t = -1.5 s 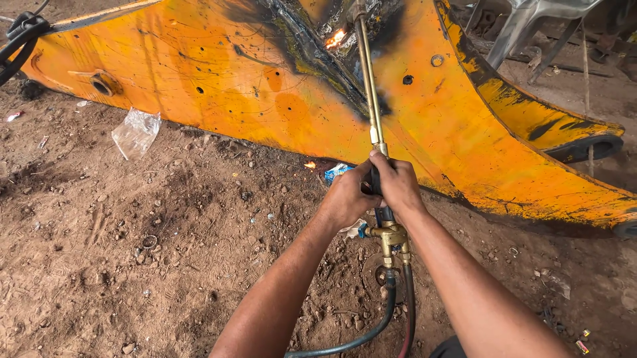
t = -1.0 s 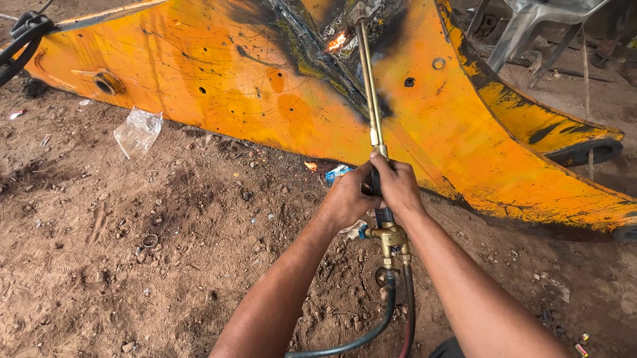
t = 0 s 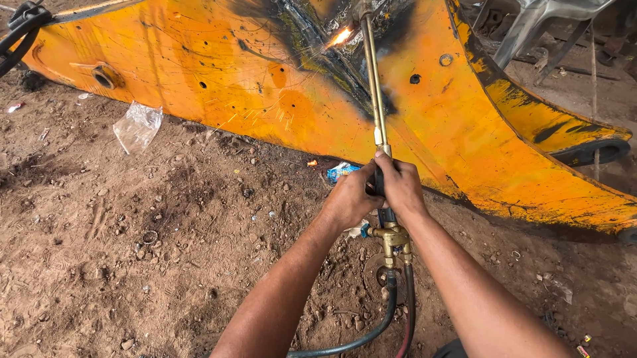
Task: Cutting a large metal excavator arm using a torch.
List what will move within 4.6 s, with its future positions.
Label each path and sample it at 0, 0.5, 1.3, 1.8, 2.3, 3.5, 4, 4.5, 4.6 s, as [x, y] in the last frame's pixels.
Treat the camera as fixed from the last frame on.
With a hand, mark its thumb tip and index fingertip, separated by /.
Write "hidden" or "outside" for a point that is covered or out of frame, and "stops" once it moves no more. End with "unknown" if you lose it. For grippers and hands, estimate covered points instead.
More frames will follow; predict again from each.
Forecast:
left hand: [385, 204]/[375, 167] [388, 204]/[379, 168] [387, 205]/[379, 169] [388, 202]/[381, 154] [390, 204]/[384, 151] [370, 228]/[385, 223] [364, 225]/[371, 224] [368, 219]/[361, 231] [370, 220]/[360, 232]
right hand: [380, 154]/[375, 175] [383, 154]/[378, 174] [383, 155]/[378, 177] [391, 150]/[378, 165] [393, 150]/[383, 167] [395, 149]/[377, 171] [393, 148]/[379, 168] [381, 154]/[375, 168] [374, 160]/[372, 169]

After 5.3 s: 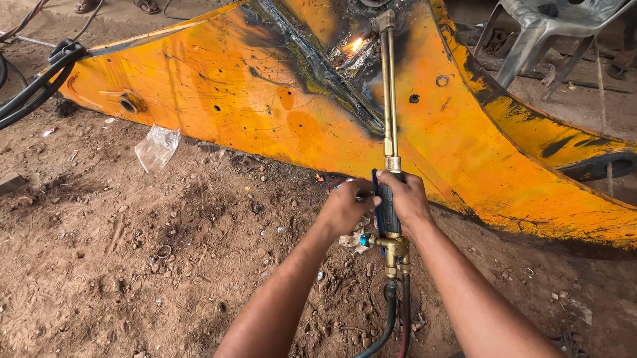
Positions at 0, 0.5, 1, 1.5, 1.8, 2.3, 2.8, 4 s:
brass cutting torch with hoses: [393, 163] [393, 161] [394, 162] [394, 162] [394, 162] [395, 162] [392, 162] [376, 162]
left hand: [376, 201]/[369, 195] [387, 210]/[380, 190] [388, 211]/[382, 192] [389, 210]/[383, 192] [388, 210]/[382, 191] [388, 210]/[383, 191] [387, 211]/[382, 195] [380, 227]/[364, 178]
right hand: [379, 174]/[379, 183] [382, 172]/[381, 182] [383, 172]/[381, 184] [383, 173]/[381, 184] [383, 174]/[381, 185] [384, 172]/[382, 184] [381, 173]/[380, 185] [371, 165]/[365, 178]

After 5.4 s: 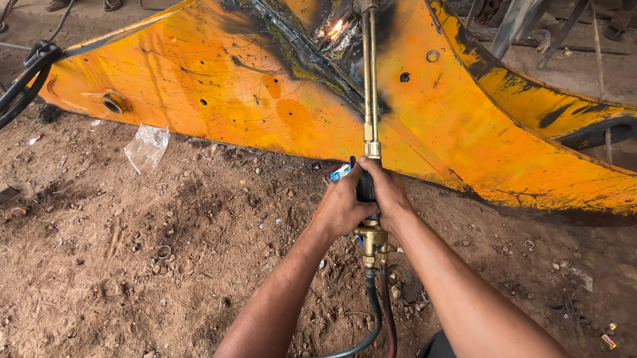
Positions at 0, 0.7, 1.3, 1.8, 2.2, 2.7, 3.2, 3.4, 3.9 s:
left hand: [372, 208]/[362, 169] [373, 209]/[362, 170] [372, 209]/[362, 171] [372, 208]/[361, 172] [369, 210]/[359, 171] [369, 210]/[358, 168] [369, 210]/[358, 172] [367, 210]/[358, 171] [361, 207]/[356, 182]

